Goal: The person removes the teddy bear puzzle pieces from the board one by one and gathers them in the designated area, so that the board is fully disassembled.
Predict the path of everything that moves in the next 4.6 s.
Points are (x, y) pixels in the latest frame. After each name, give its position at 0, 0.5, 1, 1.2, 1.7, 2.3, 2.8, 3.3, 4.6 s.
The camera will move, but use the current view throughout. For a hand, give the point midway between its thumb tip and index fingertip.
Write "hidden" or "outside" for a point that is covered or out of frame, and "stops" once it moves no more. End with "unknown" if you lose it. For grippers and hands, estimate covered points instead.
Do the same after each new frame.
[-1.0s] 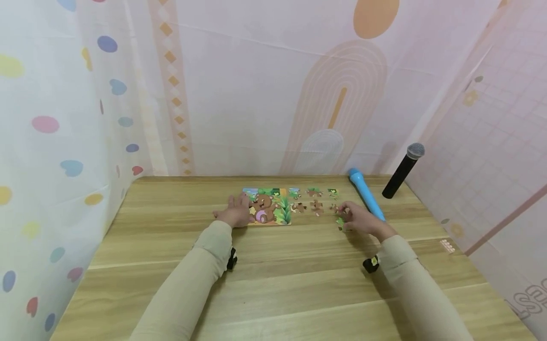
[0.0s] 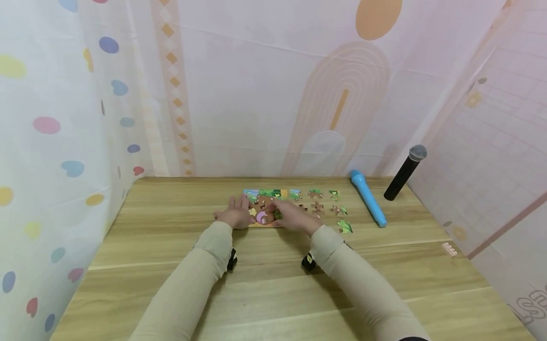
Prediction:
pink and brown puzzle piece: (265, 219) (265, 218) (265, 217) (264, 217) (265, 216) (292, 213) (315, 220) (320, 225) (321, 226)
right hand: (257, 216) (256, 215) (257, 215) (256, 215) (258, 213) (285, 212) (307, 220) (310, 223) (244, 214)

